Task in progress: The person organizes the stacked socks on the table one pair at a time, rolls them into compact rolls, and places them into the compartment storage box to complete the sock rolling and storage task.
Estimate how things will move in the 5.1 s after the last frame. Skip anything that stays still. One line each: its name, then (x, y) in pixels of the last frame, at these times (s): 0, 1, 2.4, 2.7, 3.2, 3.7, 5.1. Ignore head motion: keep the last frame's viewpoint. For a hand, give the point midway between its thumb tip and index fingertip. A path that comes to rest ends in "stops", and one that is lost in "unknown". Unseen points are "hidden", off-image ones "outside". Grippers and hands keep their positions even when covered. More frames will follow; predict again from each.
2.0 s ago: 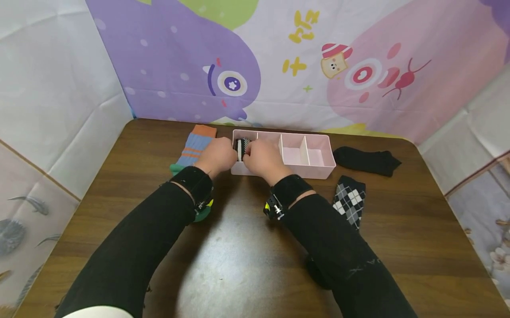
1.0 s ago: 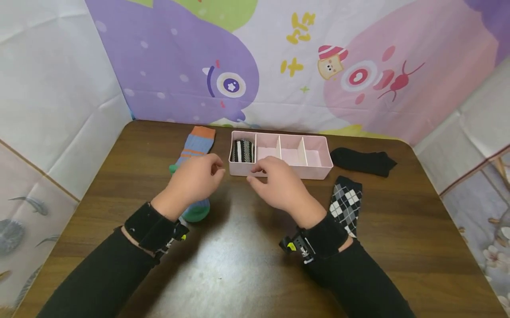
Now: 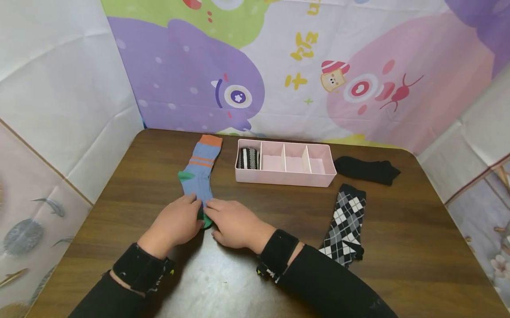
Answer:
blue socks with orange cuffs and green toes: (198, 178) (216, 202) (237, 238) (246, 248) (259, 243) (262, 242) (266, 235)
left hand: (202, 209) (225, 245) (240, 284) (244, 293) (255, 286) (257, 285) (263, 284)
right hand: (209, 217) (235, 253) (238, 229) (247, 236) (263, 229) (260, 230) (266, 289)

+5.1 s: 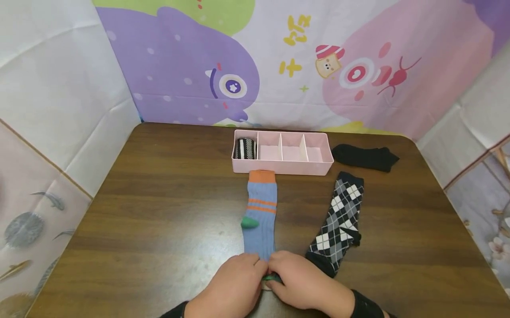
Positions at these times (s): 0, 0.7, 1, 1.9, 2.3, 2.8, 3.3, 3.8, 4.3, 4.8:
blue socks with orange cuffs and green toes: (260, 223) (260, 221) (260, 221) (261, 218) (261, 215) (261, 213) (261, 213) (261, 212) (261, 211) (264, 214)
left hand: (261, 272) (255, 266) (256, 269) (251, 254) (255, 251) (249, 250) (252, 242) (254, 241) (252, 236) (257, 240)
right hand: (264, 277) (266, 278) (264, 270) (262, 260) (261, 250) (262, 251) (263, 241) (263, 238) stops

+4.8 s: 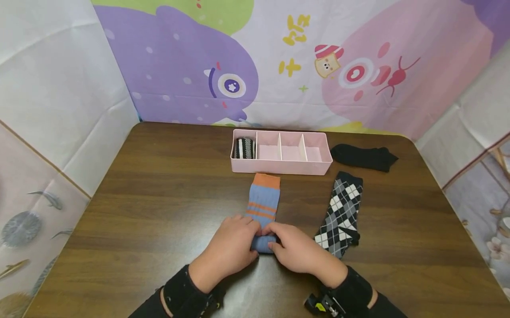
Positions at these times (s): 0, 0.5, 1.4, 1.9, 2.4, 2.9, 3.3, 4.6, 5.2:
left hand: (256, 240) (256, 229) (253, 231) (255, 227) (258, 223) (253, 217) (253, 221) (252, 219) (254, 211)
right hand: (262, 234) (261, 233) (259, 234) (258, 228) (260, 225) (259, 224) (260, 221) (260, 218) (263, 210)

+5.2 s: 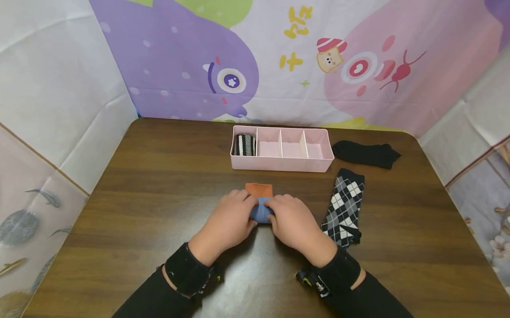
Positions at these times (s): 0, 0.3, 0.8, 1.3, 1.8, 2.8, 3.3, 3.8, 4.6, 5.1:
blue socks with orange cuffs and green toes: (260, 206) (260, 205) (258, 201) (259, 201) (259, 207) (260, 216) (255, 214) (257, 209) (259, 216) (261, 216)
left hand: (255, 210) (253, 204) (252, 194) (250, 202) (249, 203) (250, 211) (250, 208) (250, 202) (250, 215) (252, 212)
right hand: (263, 208) (262, 202) (261, 200) (260, 199) (262, 201) (256, 208) (254, 208) (255, 203) (254, 216) (255, 215)

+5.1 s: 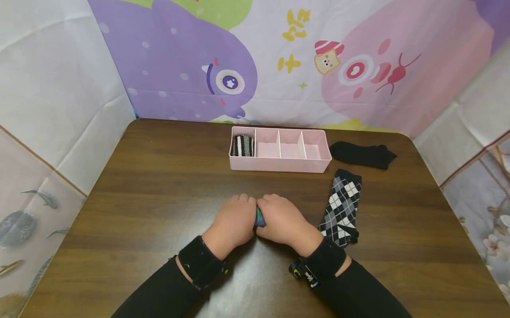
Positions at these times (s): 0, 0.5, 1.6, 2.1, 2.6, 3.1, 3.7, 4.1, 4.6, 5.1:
blue socks with orange cuffs and green toes: (260, 216) (258, 213) (260, 210) (267, 193) (268, 183) (273, 158) (265, 130) (260, 137) (257, 140) (261, 142)
left hand: (251, 213) (253, 209) (255, 206) (248, 167) (229, 152) stops
right hand: (254, 215) (257, 211) (256, 210) (266, 193) (268, 185) (273, 164) (265, 131) (262, 139) (247, 148) (261, 148)

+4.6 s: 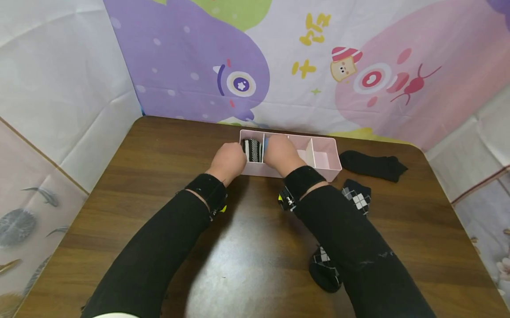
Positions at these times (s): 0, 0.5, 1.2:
right hand: (256, 152) (269, 153) (267, 146)

